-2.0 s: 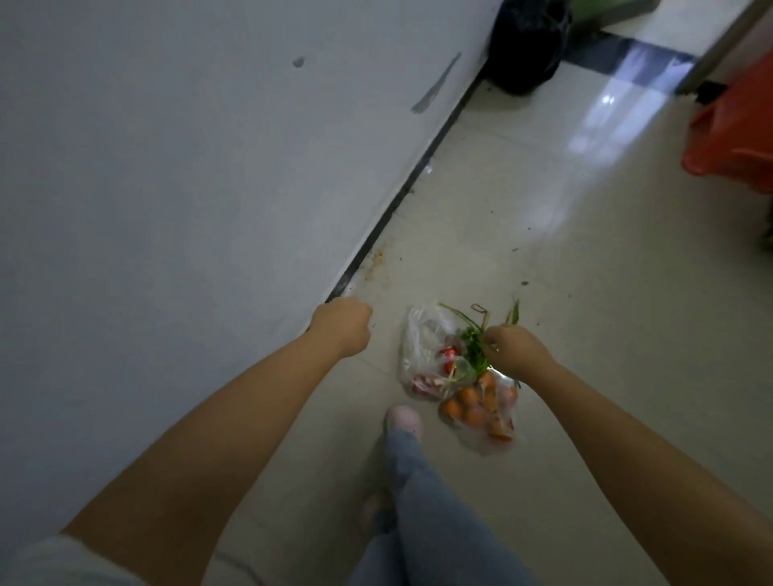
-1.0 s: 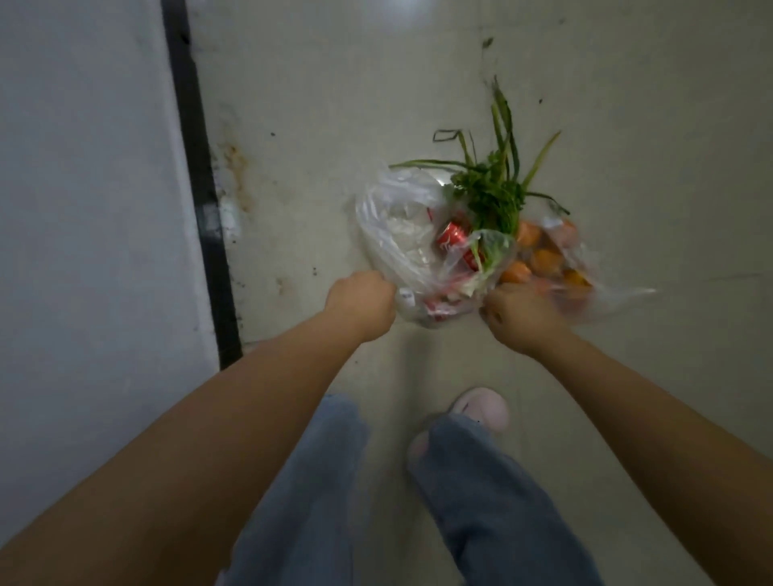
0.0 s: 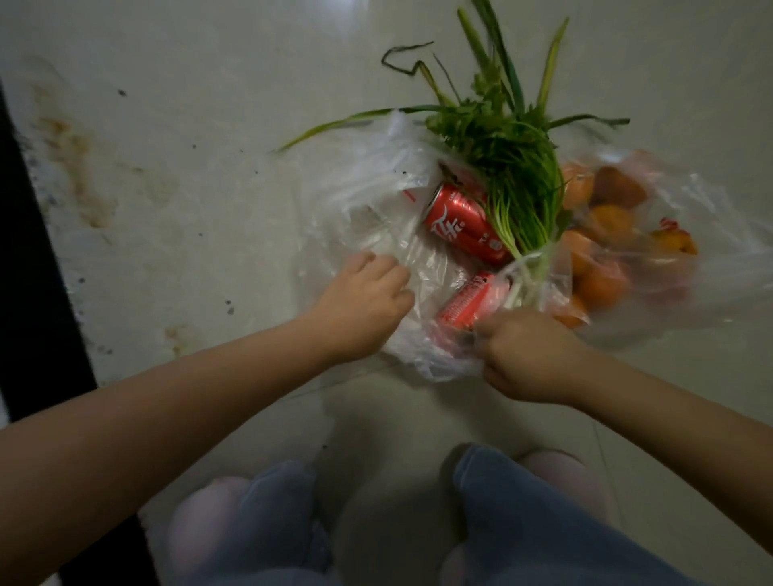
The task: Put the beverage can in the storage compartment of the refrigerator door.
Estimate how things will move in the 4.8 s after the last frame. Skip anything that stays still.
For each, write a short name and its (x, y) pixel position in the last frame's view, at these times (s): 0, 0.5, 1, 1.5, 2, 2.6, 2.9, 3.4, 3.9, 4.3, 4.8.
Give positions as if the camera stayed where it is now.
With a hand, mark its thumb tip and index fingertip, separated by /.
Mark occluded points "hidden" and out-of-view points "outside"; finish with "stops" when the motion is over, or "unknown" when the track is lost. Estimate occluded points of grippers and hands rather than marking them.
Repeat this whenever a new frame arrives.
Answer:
red cola can: (472, 303) (472, 303) (475, 312) (495, 295) (485, 278) (494, 289) (499, 298) (502, 300) (493, 308) (485, 296) hidden
red cola can: (466, 225) (466, 225) (466, 225) (466, 225) (466, 225) (466, 225) (485, 237) (474, 243) (454, 259) (418, 276) hidden
clear plastic grocery bag: (393, 248) (388, 254) (394, 285) (399, 280) (418, 302) (429, 304) stops
left hand: (385, 299)/(388, 297) (324, 227)/(327, 162) (318, 240)/(344, 229) (340, 287)/(357, 256) (403, 219)/(397, 226) (441, 225)/(432, 213) (471, 258)/(464, 255) (466, 284)/(445, 221) (440, 296)/(414, 239) (425, 315)/(397, 240) unknown
right hand: (484, 362)/(487, 368) (475, 371)/(460, 373) (461, 342)/(443, 329) (451, 350)/(415, 313) (471, 298)/(485, 246) (487, 303)/(493, 249) (499, 350)/(511, 299) (506, 344)/(516, 294) (488, 342)/(499, 281) (482, 325)/(496, 260) unknown

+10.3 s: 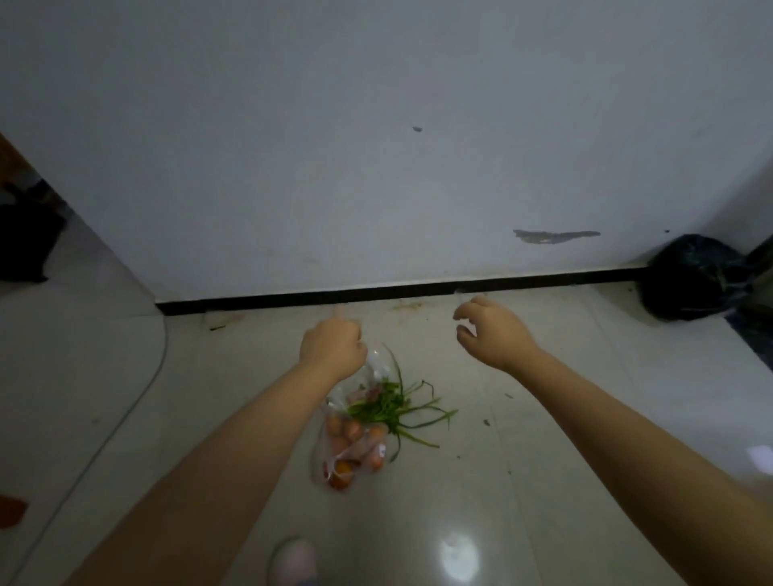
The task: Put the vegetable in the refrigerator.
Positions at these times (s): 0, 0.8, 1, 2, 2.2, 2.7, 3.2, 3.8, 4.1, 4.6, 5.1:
clear plastic grocery bag: (366, 377) (366, 377) (366, 377) (351, 375) (350, 377) (348, 375) (354, 378) (349, 372) stops
bunch of cilantro: (382, 406) (382, 406) (382, 406) (382, 406) (382, 406) (382, 406) (382, 406) (379, 408) (378, 411) (362, 401) (346, 406)
bunch of scallions: hidden (359, 408) (359, 408) (357, 411) (360, 411) (363, 391) (370, 389) (402, 380) (400, 398) (392, 394) (362, 399)
left hand: (356, 336)/(353, 339) (312, 406)/(313, 404) (324, 402)/(328, 399) (310, 422)/(312, 430) (307, 423)/(305, 428) (311, 417)/(310, 423) (326, 408)/(325, 402) (348, 412)/(351, 412) (360, 418)/(356, 416) (346, 398)/(343, 401) (329, 396)/(332, 392)
right hand: (457, 322)/(453, 310) (351, 399)/(351, 399) (349, 407)/(350, 401) (337, 419)/(338, 406) (344, 414)/(344, 408) (354, 394)/(350, 393) (357, 391)/(359, 392) (387, 377)/(389, 379) (388, 395)/(387, 396) (379, 389)/(382, 392) (355, 398)/(359, 397)

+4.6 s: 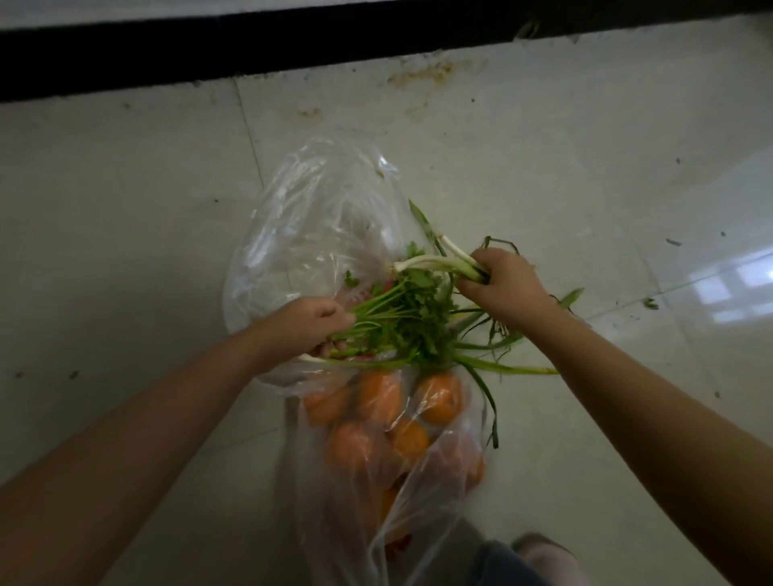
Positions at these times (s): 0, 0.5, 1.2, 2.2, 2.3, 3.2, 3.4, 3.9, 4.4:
bunch of cilantro: (399, 317) (348, 335) (401, 269) hidden hidden hidden hidden hidden hidden
bunch of scallions: (483, 280) (389, 307) (583, 206) hidden hidden hidden hidden hidden hidden
left hand: (354, 319)/(349, 332) (295, 322)/(302, 306) (345, 221)/(296, 163) unknown
right hand: (456, 275)/(466, 281) (378, 311)/(384, 305) (557, 181)/(583, 192) unknown

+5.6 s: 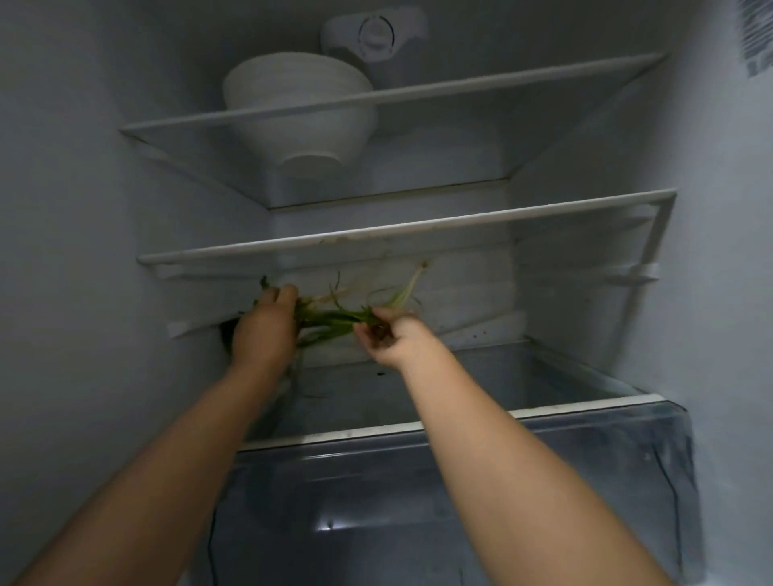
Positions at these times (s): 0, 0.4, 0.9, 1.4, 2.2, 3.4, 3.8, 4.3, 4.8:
bunch of cilantro: (284, 317) (318, 323) (393, 368) (402, 374) (402, 374) hidden hidden hidden hidden
bunch of scallions: (362, 319) (413, 365) (441, 379) (441, 379) (441, 379) hidden hidden hidden hidden
clear plastic crisper drawer: (435, 507) (435, 507) (435, 507) (439, 532) hidden hidden hidden hidden hidden
left hand: (288, 314)/(287, 296) (338, 333)/(346, 300) (431, 338)/(436, 334) (408, 416)/(392, 418) unknown
right hand: (369, 312)/(371, 319) (443, 352)/(435, 360) (477, 401)/(482, 404) (524, 528)/(519, 488) unknown

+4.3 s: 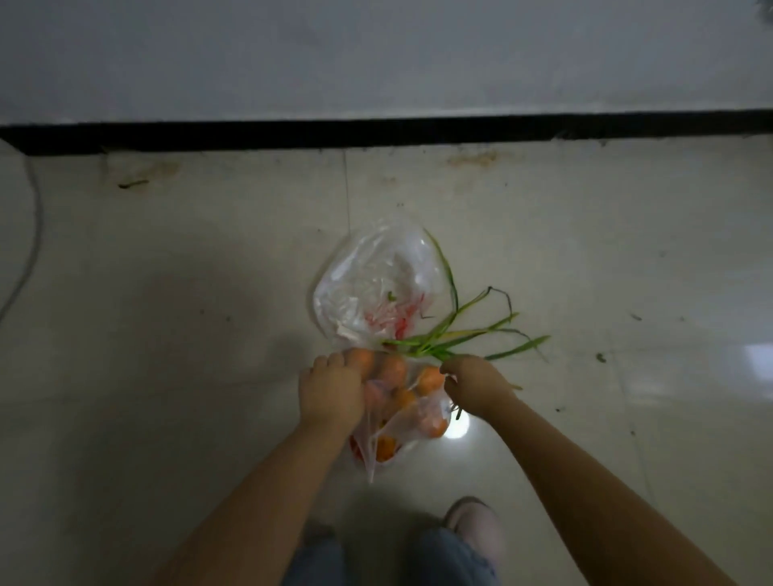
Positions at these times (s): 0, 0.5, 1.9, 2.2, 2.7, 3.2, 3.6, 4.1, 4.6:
long green garlic stalks: (444, 341) (438, 341) (460, 373) (456, 404) (471, 407) (478, 413) (483, 420) (480, 400) outside
orange: (386, 448) (386, 448) (386, 448) (386, 448) (386, 448) (386, 448) (384, 447) (376, 421) hidden
left hand: (356, 380)/(350, 363) (355, 350)/(349, 357) (373, 369)/(367, 352) (369, 446)/(366, 428) (353, 465)/(378, 450) (355, 431)/(360, 437) (382, 452)/(398, 424) (381, 443)/(389, 389) unknown
right hand: (451, 378)/(442, 371) (406, 361)/(400, 338) (408, 370)/(420, 363) (402, 419)/(402, 396) (421, 413)/(422, 398) (427, 417)/(441, 412) (429, 420)/(445, 424) (444, 397)/(454, 396) outside

